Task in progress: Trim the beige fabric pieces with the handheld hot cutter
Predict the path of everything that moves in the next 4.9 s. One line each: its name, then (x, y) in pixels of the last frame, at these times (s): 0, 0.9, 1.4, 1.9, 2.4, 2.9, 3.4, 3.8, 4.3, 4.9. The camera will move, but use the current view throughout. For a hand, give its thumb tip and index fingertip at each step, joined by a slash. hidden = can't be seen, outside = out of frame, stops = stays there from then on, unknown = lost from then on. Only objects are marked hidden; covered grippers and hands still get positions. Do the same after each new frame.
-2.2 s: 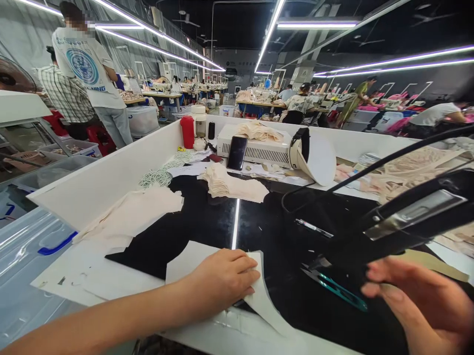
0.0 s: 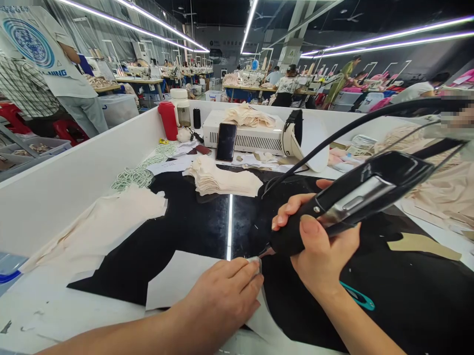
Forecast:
beige fabric piece: (209, 291) (209, 289) (209, 289) (209, 289) (212, 281) (197, 257) stops
black handheld hot cutter: (352, 199) (353, 199) (352, 199) (353, 201) (374, 200) (406, 238) (406, 237) (398, 233) (400, 234) (411, 244)
left hand: (263, 293)/(262, 276) (260, 293)/(261, 277) (260, 293)/(261, 275) (260, 293)/(260, 276) (250, 273)/(250, 263) (262, 286)/(263, 274) (260, 295)/(258, 282) (261, 295)/(259, 283) (260, 296)/(258, 282) (258, 293)/(255, 282)
right hand: (297, 211)/(318, 187) (296, 208)/(319, 186) (294, 208)/(317, 188) (293, 212)/(314, 189) (308, 209)/(331, 192) (335, 244)/(361, 213) (334, 243)/(361, 212) (327, 237)/(352, 209) (326, 234)/(354, 210) (333, 246)/(360, 218)

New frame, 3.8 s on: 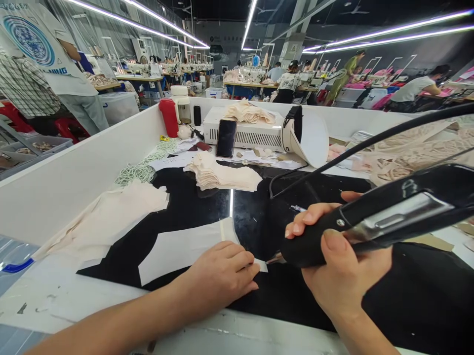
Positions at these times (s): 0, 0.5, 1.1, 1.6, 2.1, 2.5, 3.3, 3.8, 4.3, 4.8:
black handheld hot cutter: (381, 217) (384, 218) (392, 227) (391, 230) (364, 209) (361, 210) (376, 218) (370, 227) (385, 235) (386, 229)
left hand: (259, 283)/(256, 272) (258, 284)/(256, 271) (255, 281)/(253, 271) (252, 280)/(250, 273) (254, 282)/(253, 274) (253, 281)/(252, 274) (252, 279)/(249, 275) (251, 280)/(248, 276) (252, 280)/(243, 280) (249, 275)/(246, 276)
right hand: (317, 222)/(342, 198) (317, 220)/(344, 199) (322, 231)/(349, 206) (328, 226)/(361, 202) (299, 216)/(329, 194) (295, 215)/(325, 195) (310, 221)/(338, 200) (305, 234)/(328, 205) (321, 236)/(347, 209) (317, 229)/(343, 208)

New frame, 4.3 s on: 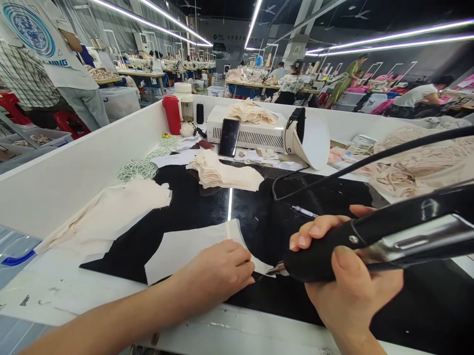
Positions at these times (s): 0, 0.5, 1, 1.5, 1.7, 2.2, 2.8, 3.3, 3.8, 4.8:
beige fabric piece: (202, 250) (203, 250) (204, 248) (222, 245) (229, 261) (229, 274) (224, 276) (224, 278) (224, 286) (227, 276)
black handheld hot cutter: (393, 237) (393, 231) (395, 231) (379, 209) (356, 193) (360, 203) (345, 209) (347, 220) (346, 224) (364, 224)
left hand: (252, 279)/(244, 279) (250, 273)/(247, 275) (243, 256)/(245, 261) (226, 243)/(230, 249) (229, 263)/(224, 273) (249, 274)/(264, 253) (242, 280)/(260, 257) (244, 279)/(264, 256) (244, 280)/(265, 256) (225, 248)/(242, 245)
right hand: (328, 237)/(353, 211) (324, 230)/(349, 209) (327, 230)/(351, 208) (317, 212)/(343, 198) (304, 198)/(328, 193) (308, 210)/(325, 194) (286, 217)/(312, 208) (284, 225)/(305, 214) (284, 229)/(301, 214) (302, 230)/(315, 210)

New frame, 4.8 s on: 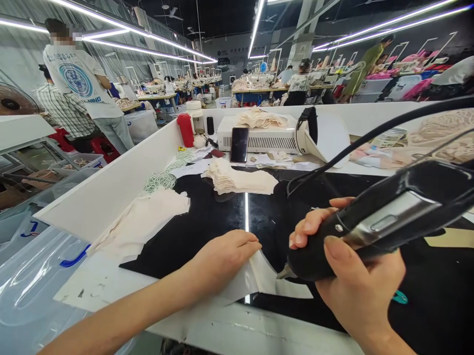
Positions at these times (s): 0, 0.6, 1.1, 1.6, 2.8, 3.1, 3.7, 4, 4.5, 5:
black handheld hot cutter: (381, 219) (397, 245) (380, 253) (342, 188) (345, 195) (343, 195) (346, 197) (343, 197) (366, 200) (358, 199)
left hand: (244, 252)/(261, 250) (244, 257)/(256, 255) (245, 258)/(256, 257) (250, 260)/(259, 260) (248, 262)/(260, 260) (248, 261)/(259, 260) (245, 258)/(256, 260) (245, 259)/(256, 259) (255, 271)/(264, 274) (255, 274)/(266, 272)
right hand: (316, 228)/(330, 208) (339, 242)/(354, 219) (343, 246)/(358, 221) (291, 195)/(315, 183) (294, 204)/(316, 189) (293, 203)/(314, 191) (292, 203)/(310, 191) (288, 201)/(306, 191) (305, 208)/(323, 192) (299, 209)/(316, 193)

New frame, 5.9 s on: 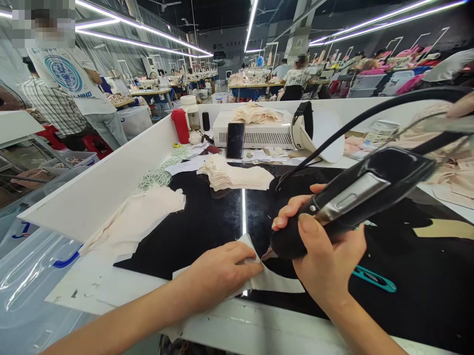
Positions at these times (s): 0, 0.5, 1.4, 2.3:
beige fabric piece: (238, 274) (235, 273) (227, 260) (232, 267)
black handheld hot cutter: (352, 199) (367, 204) (391, 220) (380, 209)
left hand: (251, 272)/(262, 271) (248, 269)/(257, 269) (258, 279)/(265, 277) (266, 285)/(273, 282)
right hand: (295, 208)/(313, 194) (302, 213)/(323, 197) (326, 224)/(343, 204) (312, 216)/(331, 199)

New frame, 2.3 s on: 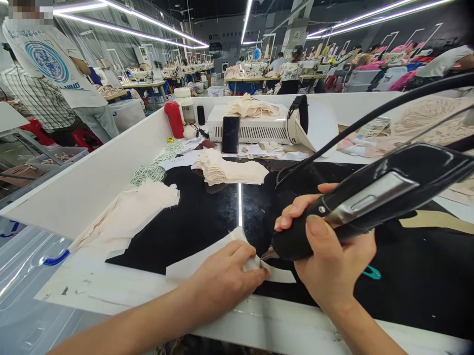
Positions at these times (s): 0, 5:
beige fabric piece: (226, 260) (240, 338)
black handheld hot cutter: (367, 200) (437, 161)
left hand: (259, 276)/(266, 273) (261, 308)/(242, 307)

